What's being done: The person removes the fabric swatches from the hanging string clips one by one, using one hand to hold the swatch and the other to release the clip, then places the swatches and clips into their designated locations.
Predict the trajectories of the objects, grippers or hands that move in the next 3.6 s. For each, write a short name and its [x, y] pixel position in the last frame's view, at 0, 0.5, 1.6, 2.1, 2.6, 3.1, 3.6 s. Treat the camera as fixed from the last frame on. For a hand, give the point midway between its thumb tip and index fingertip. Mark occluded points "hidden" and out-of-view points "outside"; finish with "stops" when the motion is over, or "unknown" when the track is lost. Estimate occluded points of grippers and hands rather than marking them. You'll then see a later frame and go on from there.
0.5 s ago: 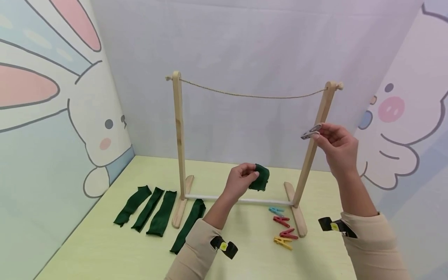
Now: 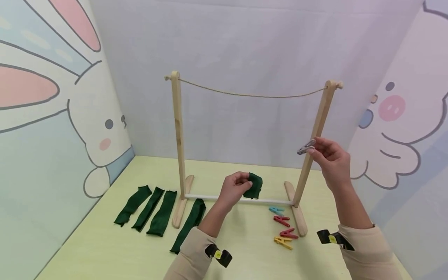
dark green fabric swatch: [254, 186] [246, 195] [229, 212] [222, 219] [218, 225] [218, 229] hidden
gray clothespin: [307, 148] [299, 164] [279, 202] [274, 213] [272, 217] [267, 222] hidden
left hand: [252, 183] [244, 192] [227, 211] [217, 224] [214, 235] [212, 243] unknown
right hand: [314, 146] [306, 164] [286, 207] [281, 216] [279, 221] [276, 226] unknown

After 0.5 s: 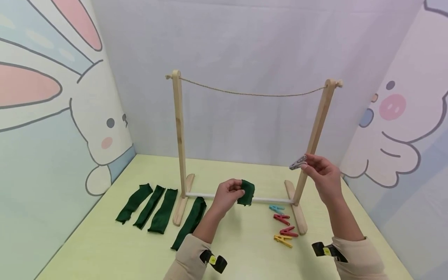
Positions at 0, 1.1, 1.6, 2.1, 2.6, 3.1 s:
dark green fabric swatch: [246, 193] [229, 210] [222, 217] [219, 223] [218, 227] hidden
gray clothespin: [299, 163] [279, 200] [274, 211] [272, 215] [268, 220] hidden
left hand: [244, 190] [227, 209] [217, 222] [215, 233] [213, 241] unknown
right hand: [306, 162] [286, 205] [281, 214] [279, 219] [276, 224] unknown

